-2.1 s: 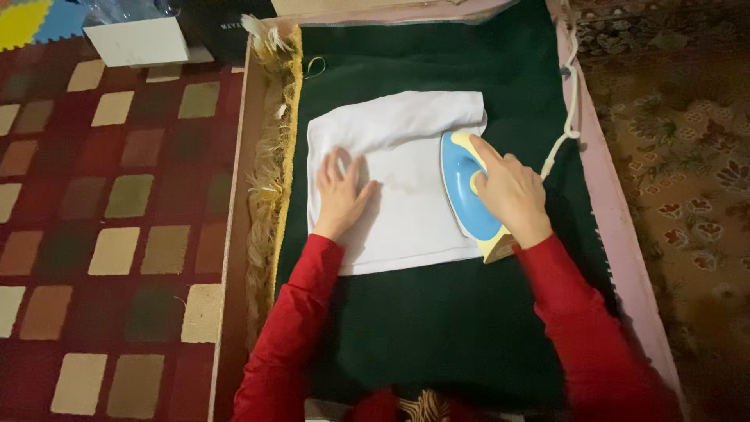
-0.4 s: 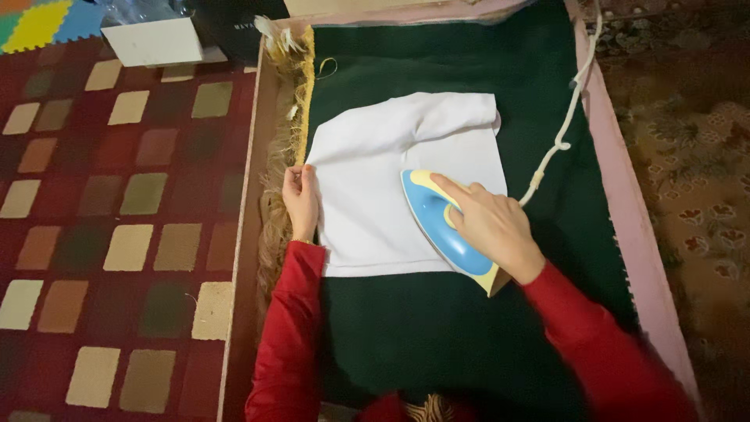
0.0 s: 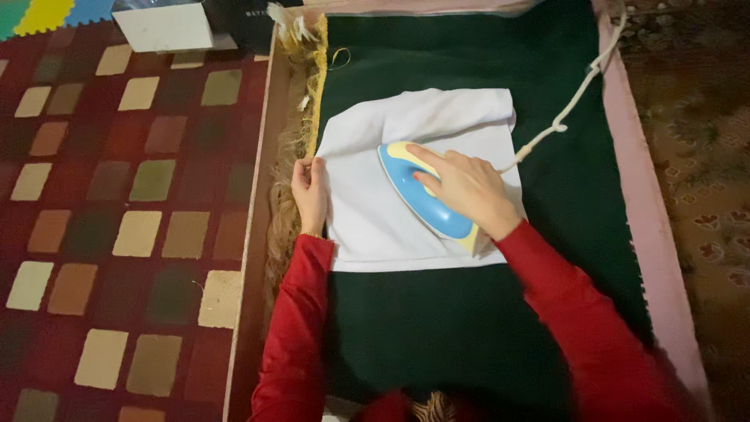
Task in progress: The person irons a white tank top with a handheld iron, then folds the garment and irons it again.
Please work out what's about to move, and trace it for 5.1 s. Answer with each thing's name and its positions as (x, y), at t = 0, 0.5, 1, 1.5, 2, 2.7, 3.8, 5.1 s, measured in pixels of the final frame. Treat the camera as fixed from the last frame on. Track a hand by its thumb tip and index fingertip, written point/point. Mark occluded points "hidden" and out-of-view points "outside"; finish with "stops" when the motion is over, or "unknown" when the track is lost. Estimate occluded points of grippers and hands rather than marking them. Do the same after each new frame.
blue and yellow iron: (431, 197) (422, 198) (438, 219) (401, 203) (452, 236) (455, 235) (411, 237) (437, 229)
right hand: (419, 180)/(414, 147) (407, 182)/(399, 155) (415, 205)/(410, 180) (376, 186)/(374, 163) (429, 232)/(424, 207) (429, 231)/(427, 208) (390, 236)/(376, 212) (413, 224)/(407, 201)

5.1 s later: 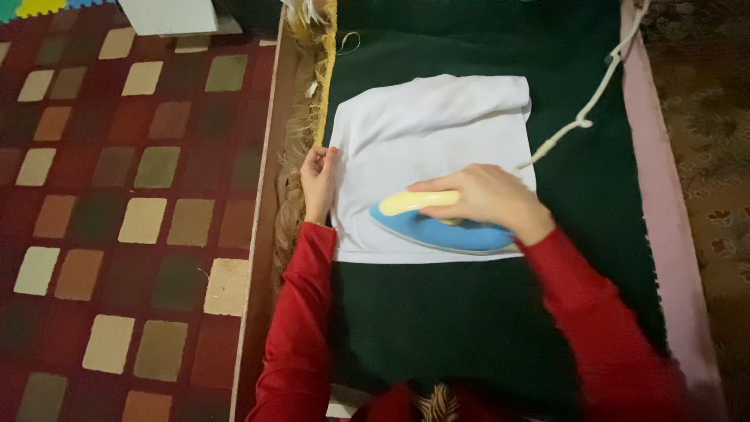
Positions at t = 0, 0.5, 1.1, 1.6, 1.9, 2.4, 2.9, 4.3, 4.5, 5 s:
blue and yellow iron: (446, 222) (491, 221) (456, 205) (554, 190) (577, 182) (580, 178) (593, 178) stops
white tank top: (432, 168) (431, 169) (433, 160) (434, 171) (434, 172) (435, 171) (432, 174) (419, 171) (417, 173) (414, 205)
left hand: (332, 150)/(333, 160) (331, 150)/(332, 159) (332, 151)/(333, 159) (332, 151)/(332, 160) (330, 151)/(331, 159) (337, 147)/(338, 156) (341, 126)/(347, 128) (352, 200)/(335, 203) (346, 187)/(333, 176) (328, 258)/(332, 254)
right hand: (424, 216)/(417, 192) (470, 212)/(470, 188) (437, 191)/(437, 162) (553, 159)/(564, 136) (581, 146)/(603, 123) (578, 151)/(601, 119) (509, 106)/(534, 90) (496, 210)/(515, 197) (504, 199)/(518, 181) (521, 250)/(525, 247)

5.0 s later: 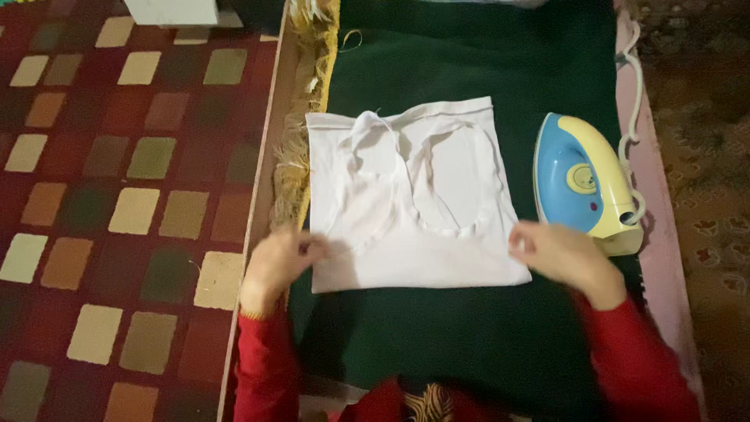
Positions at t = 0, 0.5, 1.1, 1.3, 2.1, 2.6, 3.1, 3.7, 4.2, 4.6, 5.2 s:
white tank top: (410, 203) (415, 203) (418, 199) (413, 197) (406, 192) (405, 187) (405, 184) (404, 185) (409, 173) (424, 173) (447, 73)
left hand: (324, 252)/(327, 248) (359, 129)/(361, 111) (338, 79)/(349, 87) (354, 107)/(343, 81) (351, 237)/(339, 236) (319, 238)/(299, 247) (293, 208)/(298, 209) (323, 246)/(311, 256) (273, 207)/(288, 198) (225, 182)/(244, 180) (200, 87)/(226, 94)
right hand: (513, 251)/(517, 248) (459, 135)/(466, 110) (500, 77)/(486, 90) (477, 113)/(475, 122) (454, 204)/(459, 201) (488, 228)/(506, 249) (520, 170)/(518, 170) (497, 229)/(518, 250) (548, 160)/(543, 157) (625, 112)/(600, 112) unknown

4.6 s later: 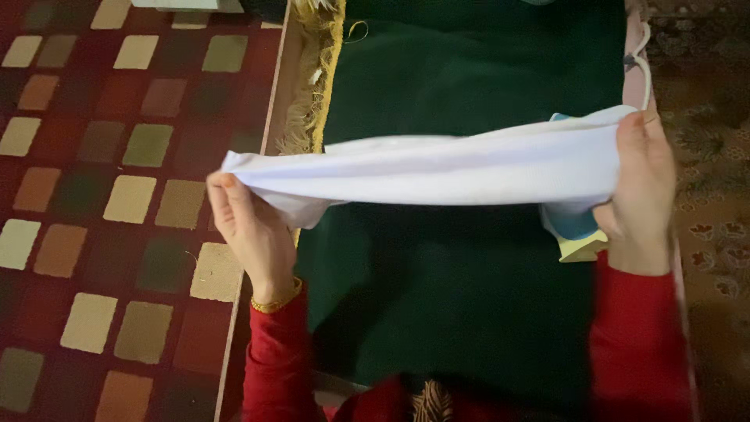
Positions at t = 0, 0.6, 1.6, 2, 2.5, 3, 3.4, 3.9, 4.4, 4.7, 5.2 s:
white tank top: (431, 171) (459, 69) (433, 214) (432, 214) (427, 214) (434, 215) (430, 207) (427, 196) stops
left hand: (226, 176)/(246, 174) (201, 76)/(229, 84) (330, 237)/(320, 222) (376, 138)/(380, 119) (397, 109)/(408, 100) (394, 117)/(408, 106) (366, 99)/(361, 97) (411, 128)/(407, 124) (403, 117)/(385, 119) (396, 119)/(389, 121) (375, 127)/(360, 123)

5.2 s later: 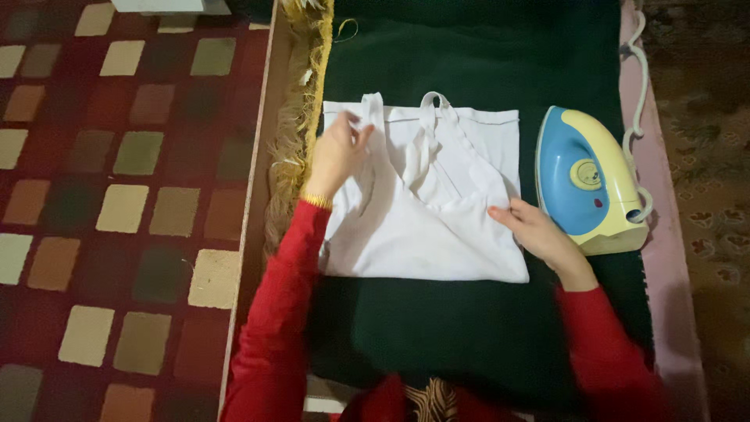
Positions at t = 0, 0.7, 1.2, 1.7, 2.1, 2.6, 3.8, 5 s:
white tank top: (423, 196) (426, 203) (425, 226) (425, 222) (425, 219) (425, 219) (424, 217) (423, 212)
left hand: (369, 131)/(354, 128) (336, 229)/(330, 228) (346, 228)/(338, 224) (389, 156)/(376, 141) (385, 137)/(370, 137) (383, 128)/(371, 127) (467, 141)/(463, 120) (342, 269)/(326, 266)
right hand: (494, 207)/(492, 207) (533, 232)/(543, 229) (493, 199)/(504, 197) (466, 136)/(469, 122) (465, 119)/(464, 118) (481, 155)/(487, 146) (483, 268)/(502, 261) (513, 282)/(536, 278)

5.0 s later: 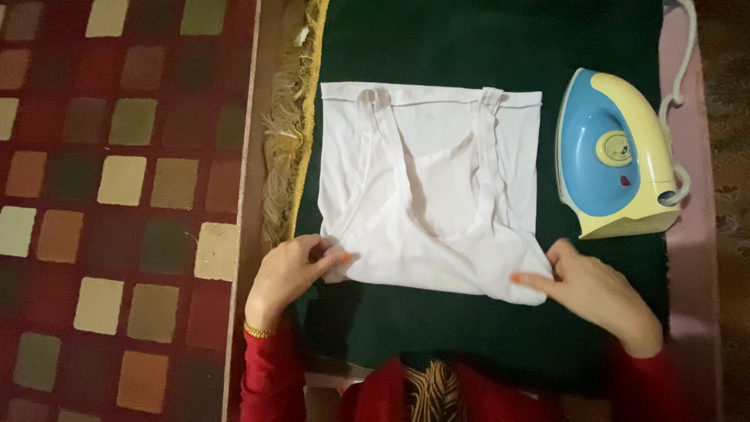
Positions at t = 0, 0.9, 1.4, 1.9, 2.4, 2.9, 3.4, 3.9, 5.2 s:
white tank top: (431, 191) (438, 173) (455, 33) (441, 178) (440, 191) (441, 191) (447, 191) (443, 190) (440, 206)
left hand: (343, 254)/(327, 250) (291, 196)/(299, 193) (170, 22)/outside (323, 242)/(310, 230) (358, 116)/(349, 100) (382, 80)/(392, 71) (388, 96)/(391, 66) (365, 223)/(337, 227) (374, 93)/(363, 65)
right hand: (527, 269)/(552, 264) (603, 164)/(600, 156) outside (543, 239)/(551, 236) (507, 144)/(527, 147) (495, 94)/(492, 84) (520, 116)/(541, 91) (515, 249)/(533, 235) (499, 122)/(530, 97)

